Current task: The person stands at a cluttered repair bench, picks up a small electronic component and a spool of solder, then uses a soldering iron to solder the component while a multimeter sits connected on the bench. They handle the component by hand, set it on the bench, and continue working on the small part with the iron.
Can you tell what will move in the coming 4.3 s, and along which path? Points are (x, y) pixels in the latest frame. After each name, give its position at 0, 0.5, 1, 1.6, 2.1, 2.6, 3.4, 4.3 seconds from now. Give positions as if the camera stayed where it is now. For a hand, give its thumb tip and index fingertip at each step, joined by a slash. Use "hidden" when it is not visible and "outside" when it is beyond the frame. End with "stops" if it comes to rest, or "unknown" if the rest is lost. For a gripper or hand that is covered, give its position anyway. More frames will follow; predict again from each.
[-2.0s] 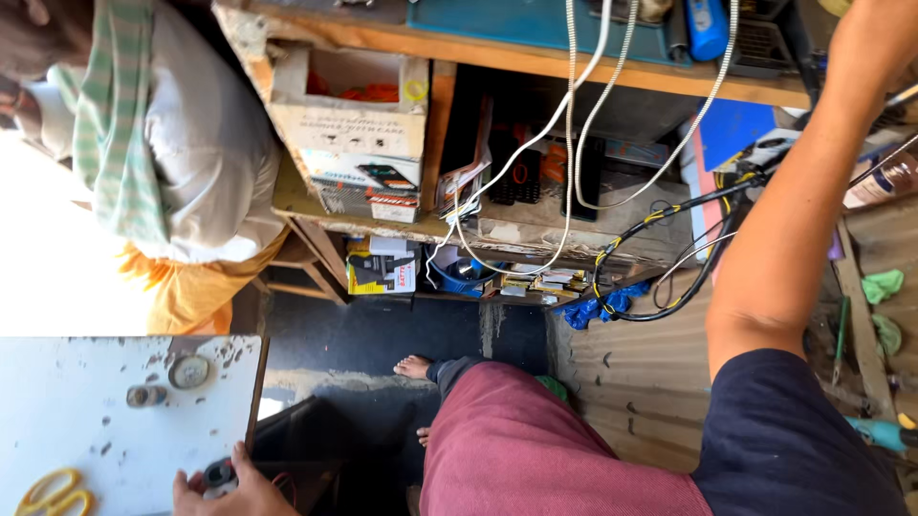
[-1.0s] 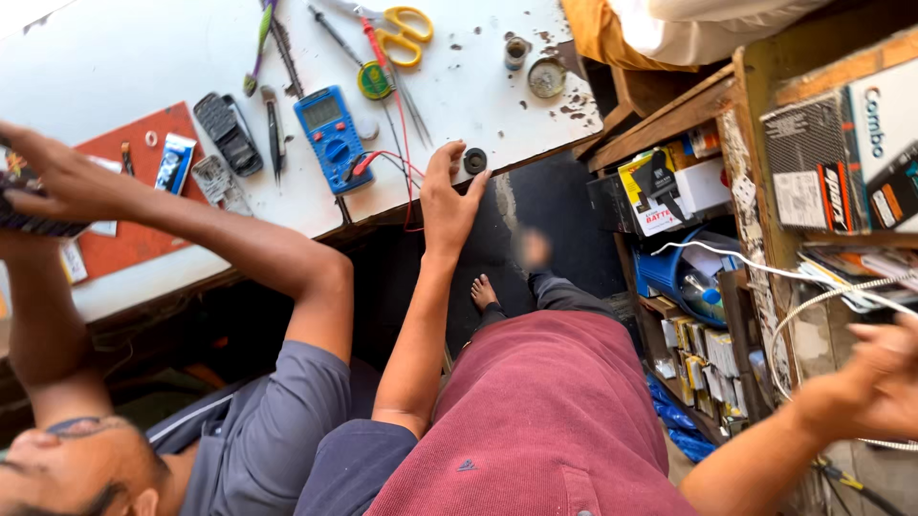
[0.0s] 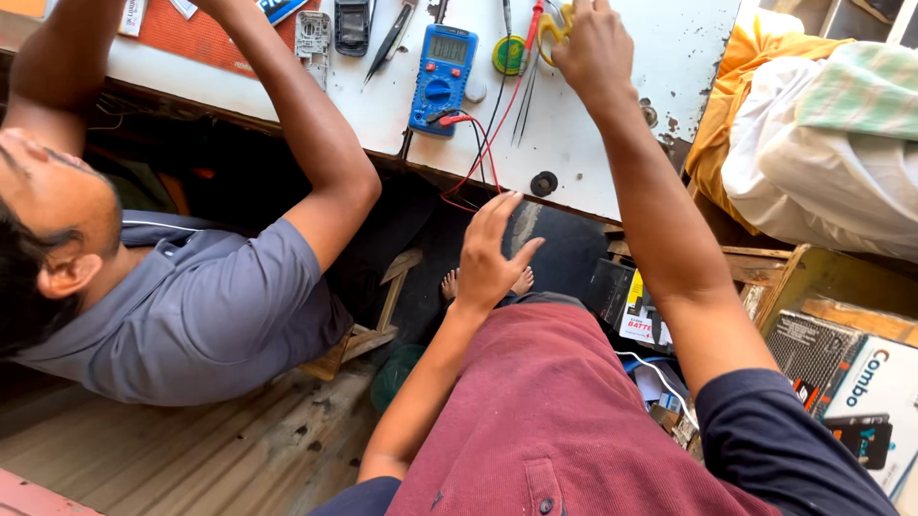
yellow-handled scissors: (581, 50) (624, 71) (581, 306) (564, 276) (609, 151) (605, 120) (598, 62) (598, 62)
small round black speaker: (544, 183) (547, 176) (540, 172) (541, 175) (530, 145) stops
tiny electronic component: hidden hidden hidden hidden hidden hidden (592, 179) (595, 310)
left hand: (542, 236)/(521, 191) (550, 193)/(544, 159) (536, 194)/(539, 160) (535, 197)/(539, 163) (528, 165)/(525, 134) (507, 205)/(497, 178) (502, 237)/(500, 223) (581, 319)/(585, 299)

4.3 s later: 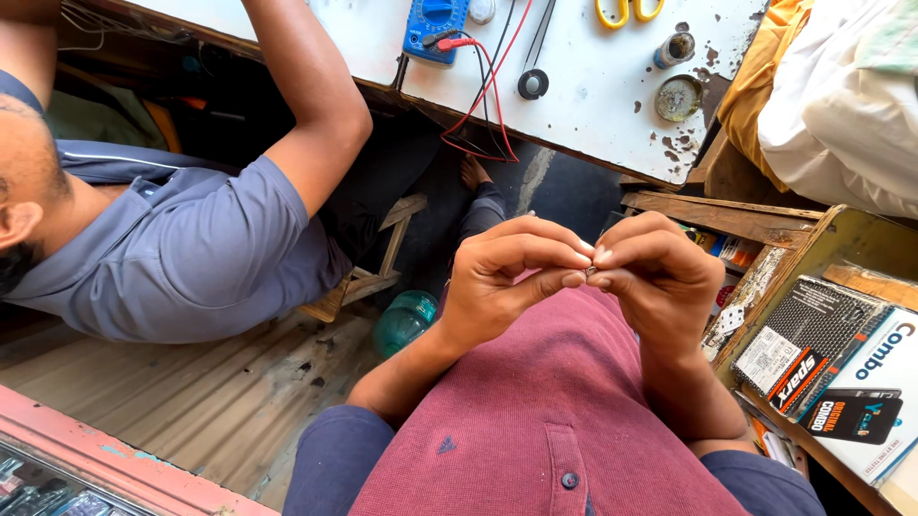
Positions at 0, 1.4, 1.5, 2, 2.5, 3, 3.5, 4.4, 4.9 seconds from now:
tiny electronic component: (591, 268) (480, 179) (454, 177) (427, 247) (502, 302) (496, 363) (489, 380) (492, 384) (500, 384)
left hand: (574, 277)/(580, 256) (467, 199)/(455, 175) (444, 194)/(429, 173) (426, 260)/(405, 256) (494, 322)/(486, 320) (494, 385)/(484, 385) (487, 400)/(470, 399) (497, 403)/(477, 404) (503, 401)/(489, 405)
right hand: (589, 279)/(605, 256) (484, 185)/(493, 164) (460, 185)/(467, 163) (439, 242)/(430, 216) (513, 301)/(494, 281) (505, 358)/(488, 340) (499, 376)/(481, 354) (505, 383)/(485, 363) (508, 385)/(491, 364)

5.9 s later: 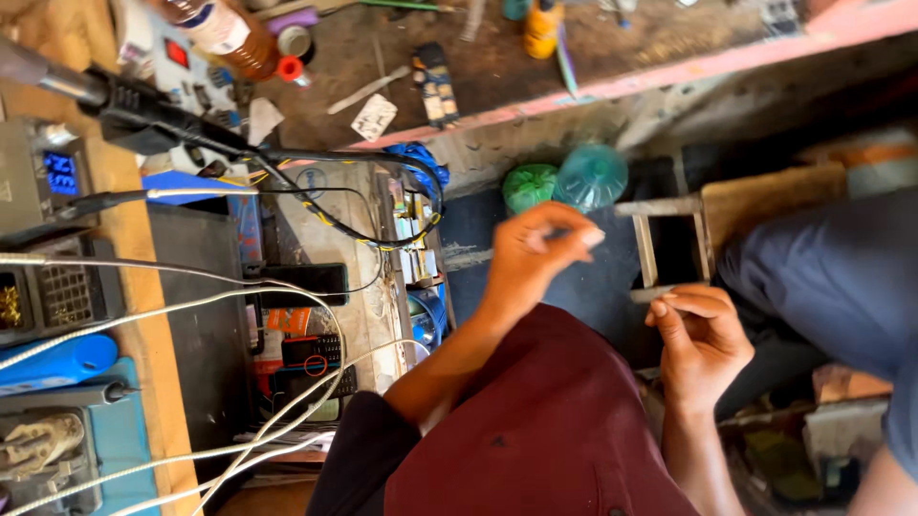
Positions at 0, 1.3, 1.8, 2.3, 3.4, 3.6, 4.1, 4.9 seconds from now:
tiny electronic component: hidden (520, 77) (503, 63) (500, 72) (498, 71) (498, 70) (499, 70) (476, 86)
blue phone circuit board with screen: (435, 86) (435, 86) (435, 86) (435, 86) (444, 63) (440, 72) (426, 86) (430, 90)
left hand: (582, 241)/(582, 229) (512, 89)/(514, 87) (507, 114)/(514, 114) (459, 195)/(466, 195) (466, 73)/(427, 58) (454, 79)/(423, 65) (419, 90)/(397, 84) (420, 110)/(404, 90)
right hand: (655, 303)/(671, 301) (526, 75)/(517, 59) (514, 65)/(506, 54) (510, 74)/(506, 64) (505, 76)/(505, 64) (505, 75)/(505, 64) (505, 76)/(504, 65) (485, 90)/(483, 77)

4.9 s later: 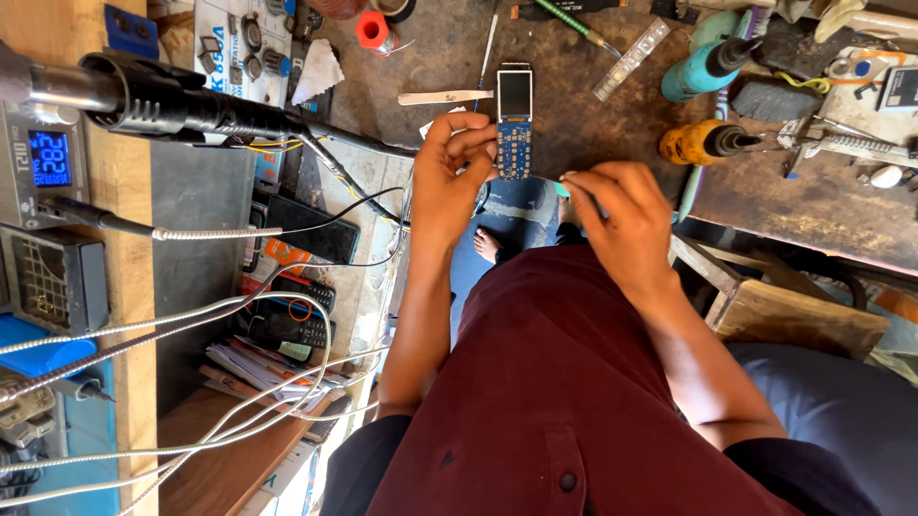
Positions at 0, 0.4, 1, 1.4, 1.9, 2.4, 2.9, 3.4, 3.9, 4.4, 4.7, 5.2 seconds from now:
tiny electronic component: (562, 178) (537, 184) (533, 183) (532, 180) (532, 179) (578, 156) (582, 155) (592, 162) (559, 177) (543, 184) hidden hidden
blue phone circuit board with screen: (514, 122) (521, 126) (525, 124) (526, 123) (524, 122) (529, 116) (520, 102) (556, 97) (547, 112) stops
left hand: (490, 152)/(483, 120) (494, 163)/(488, 133) (504, 165)/(493, 135) (507, 169)/(498, 135) (508, 169)/(501, 138) (529, 149)/(505, 118) (509, 137)/(498, 102) (555, 145)/(553, 106) (539, 184)/(536, 172) (533, 187)/(542, 188) (528, 177)/(530, 180) (533, 174)/(536, 177)
right hand: (569, 186)/(575, 175) (542, 193)/(548, 181) (541, 189)/(542, 176) (540, 186)/(541, 173) (539, 186)/(540, 173) (584, 164)/(590, 152) (585, 164)/(593, 151) (596, 172)/(603, 157) (567, 186)/(573, 173) (553, 193)/(555, 181) (566, 175)/(554, 153) (566, 178)/(555, 161)

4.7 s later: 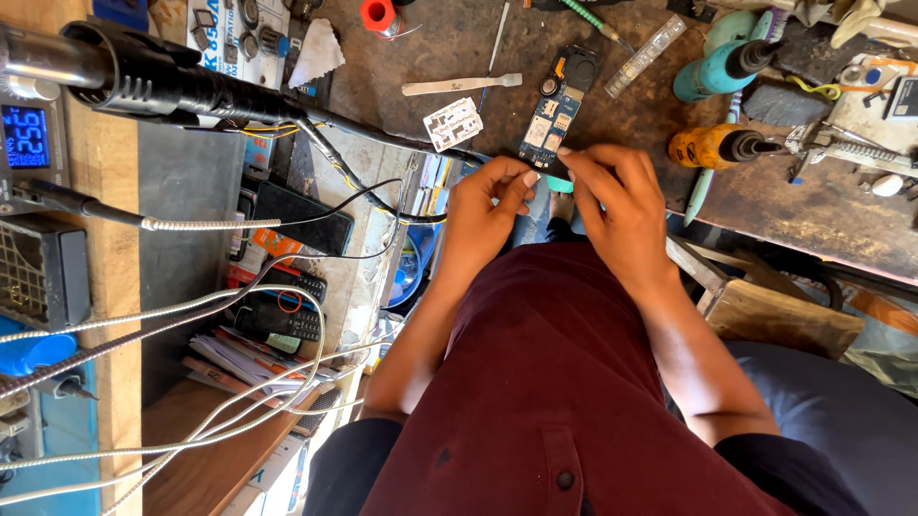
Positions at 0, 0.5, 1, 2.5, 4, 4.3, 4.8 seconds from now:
tiny electronic component: hidden hidden hidden (590, 187) (613, 163) stops
left hand: (533, 177)/(534, 180) (538, 174)/(541, 177) (538, 175)/(539, 178) (584, 188)/(586, 188) (558, 174)/(520, 151) (559, 180)/(519, 162) (519, 179)/(519, 180)
right hand: (573, 177)/(563, 154) (572, 180)/(563, 163) (592, 172)/(584, 158) (593, 194)/(603, 183) (612, 203)/(614, 192) (604, 197)/(607, 186) (799, 170)/(805, 163)

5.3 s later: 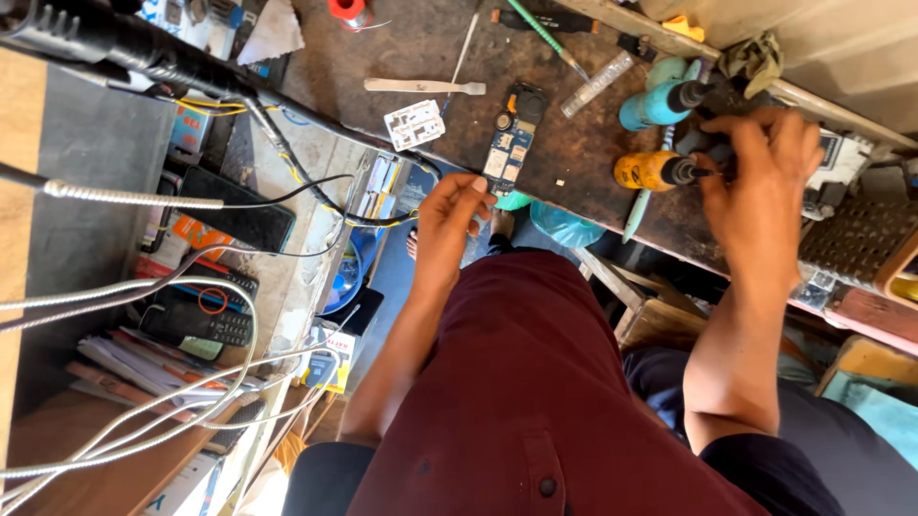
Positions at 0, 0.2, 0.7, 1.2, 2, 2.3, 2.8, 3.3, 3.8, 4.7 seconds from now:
dark grey stone: (706, 139) (714, 148) (723, 149) (629, 227) (498, 157) (501, 157) (512, 159) (512, 159) (512, 159) hidden
left hand: (477, 183)/(487, 187) (476, 182)/(488, 186) (476, 183)/(488, 184) (469, 185)/(484, 188) (487, 180)/(497, 178) (487, 182)/(497, 180) (484, 183)/(501, 192) (472, 202)/(485, 209) (422, 266)/(420, 271) (368, 280)/(374, 296)
right hand: (702, 167)/(711, 136) (705, 173)/(717, 150) (722, 175)/(731, 149) (619, 232)/(657, 207) (496, 164)/(498, 141) (498, 164)/(501, 142) (540, 190)/(537, 182) (526, 260)/(517, 251) (529, 251)/(517, 242) (385, 206)/(374, 198)

